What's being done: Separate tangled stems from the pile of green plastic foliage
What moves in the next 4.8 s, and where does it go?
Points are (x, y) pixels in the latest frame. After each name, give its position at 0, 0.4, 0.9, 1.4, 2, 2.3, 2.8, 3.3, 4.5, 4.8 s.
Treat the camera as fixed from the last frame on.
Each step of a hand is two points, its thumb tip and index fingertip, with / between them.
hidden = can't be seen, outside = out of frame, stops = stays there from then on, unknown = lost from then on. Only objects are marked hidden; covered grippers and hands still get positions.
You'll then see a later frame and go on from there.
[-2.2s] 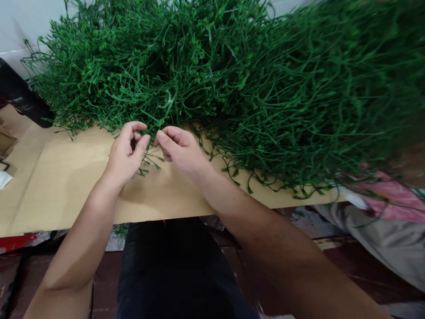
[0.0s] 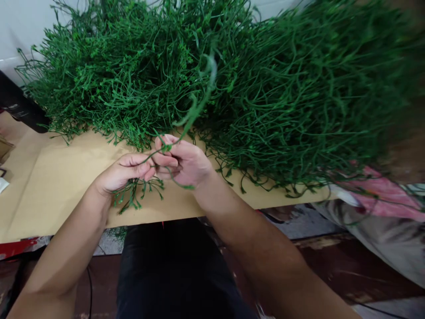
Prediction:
branched green plastic stem: (154, 153) (135, 140) (134, 138) (140, 138) (142, 140) (145, 141) (118, 137) (139, 142) (130, 140) (139, 141)
thin green plastic sprig: (177, 182) (161, 167) (176, 160) hidden hidden hidden hidden hidden hidden hidden
small bunch of green plastic sprigs: hidden hidden hidden hidden hidden hidden (123, 213) (183, 123) (145, 151) (144, 169)
left hand: (154, 165)/(145, 179) (142, 143)/(146, 151) (142, 137)/(139, 143) (150, 139)/(147, 145) (150, 141)/(146, 143) (152, 143)/(145, 149) (123, 130)/(120, 143) (144, 139)/(139, 146) (138, 137)/(133, 149) (128, 132)/(125, 143)
right hand: (156, 141)/(168, 150) (148, 135)/(159, 153) (161, 145)/(164, 146) (198, 124)/(208, 134) (154, 146)/(155, 151) (150, 145)/(159, 153) (135, 193)/(158, 202) (152, 131)/(159, 141) (139, 150)/(142, 159) (147, 180)/(149, 192)

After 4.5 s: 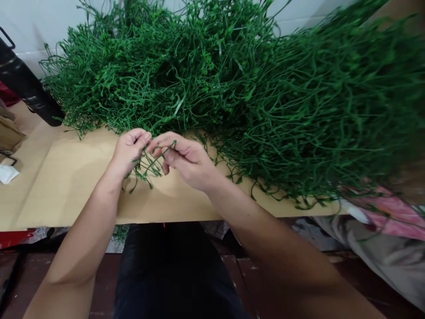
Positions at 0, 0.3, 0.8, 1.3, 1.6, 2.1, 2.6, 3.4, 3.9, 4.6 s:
branched green plastic stem: (149, 137) (155, 140) (126, 127) (141, 130) (142, 133) (145, 133) (153, 138) (161, 139) (153, 134) (148, 132)
small bunch of green plastic sprigs: (166, 149) (164, 166) (346, 54) hidden hidden hidden hidden hidden hidden hidden
thin green plastic sprig: hidden hidden hidden hidden hidden hidden (174, 139) (189, 149) (184, 152) (176, 157)
left hand: (155, 135)/(148, 147) (145, 131)/(141, 141) (135, 118)/(134, 128) (151, 131)/(147, 133) (153, 135)/(147, 138) (154, 132)/(152, 140) (166, 144)/(160, 150) (176, 149)/(166, 155) (166, 136)/(161, 142) (159, 131)/(154, 142)
right hand: (162, 147)/(161, 157) (167, 177)/(168, 189) (287, 97)/(276, 115) unknown

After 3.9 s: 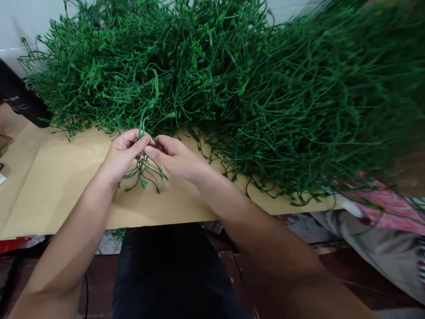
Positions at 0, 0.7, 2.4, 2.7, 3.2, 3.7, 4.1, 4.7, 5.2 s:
branched green plastic stem: (141, 135) (136, 133) (111, 125) (117, 126) (101, 120) (124, 126) (123, 128) (132, 138) (136, 140)
thin green plastic sprig: (173, 154) (165, 159) hidden hidden hidden hidden hidden hidden hidden
left hand: (154, 137)/(150, 143) (148, 132)/(143, 144) (120, 114)/(118, 134) (127, 121)/(127, 136) (114, 114)/(117, 131) (130, 120)/(131, 135) (133, 121)/(134, 135) (148, 138)/(150, 141) (151, 143)/(149, 143)
right hand: (136, 151)/(158, 154) (139, 160)/(159, 170) unknown

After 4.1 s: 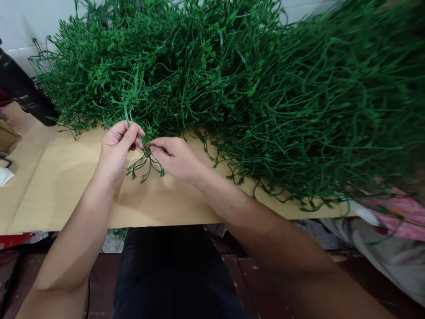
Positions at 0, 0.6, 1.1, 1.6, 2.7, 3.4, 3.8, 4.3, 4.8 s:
branched green plastic stem: (129, 127) (138, 138) (141, 139) (143, 139) (161, 140) (158, 139) (145, 138) (149, 134) (147, 130)
thin green plastic sprig: hidden hidden hidden hidden hidden hidden (185, 148) (202, 141) hidden
left hand: (139, 120)/(140, 134) (154, 137)/(155, 140) (156, 143)/(154, 142) (162, 146)/(155, 150) (178, 151)/(169, 155) (172, 146)/(163, 154) (166, 156)/(156, 169) (162, 135)/(154, 142) (161, 134)/(152, 139)
right hand: (151, 149)/(156, 159) (151, 141)/(160, 154) (158, 138)/(162, 152) (156, 138)/(168, 153) (187, 101)/(200, 129) (161, 128)/(172, 146) (175, 119)/(196, 136) (192, 109)/(210, 125) (218, 117)/(233, 117)

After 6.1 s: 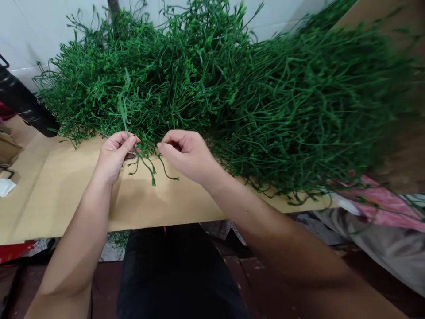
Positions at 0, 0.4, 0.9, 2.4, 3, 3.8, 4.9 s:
small bunch of green plastic sprigs: (165, 168) (153, 153) (149, 168) (157, 153) (163, 150) (158, 163) hidden
right hand: (155, 146)/(164, 156) (145, 150)/(148, 157) (142, 168)/(142, 174) (129, 156)/(140, 166) (140, 144)/(148, 157) (141, 160)/(149, 171) (182, 146)/(180, 134)

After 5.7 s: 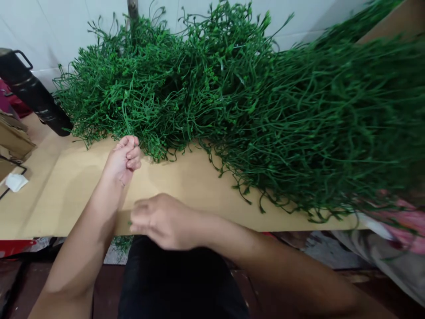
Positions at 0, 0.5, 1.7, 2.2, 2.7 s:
branched green plastic stem: (128, 136) (142, 133) hidden hidden hidden
thin green plastic sprig: (131, 222) (394, 69) hidden hidden hidden
left hand: (139, 138)/(137, 145) (151, 148)/(146, 157) unknown
right hand: (129, 226)/(145, 229) (346, 70)/(340, 105) (212, 158)/(206, 162) (206, 171)/(202, 176) (191, 184)/(191, 188)

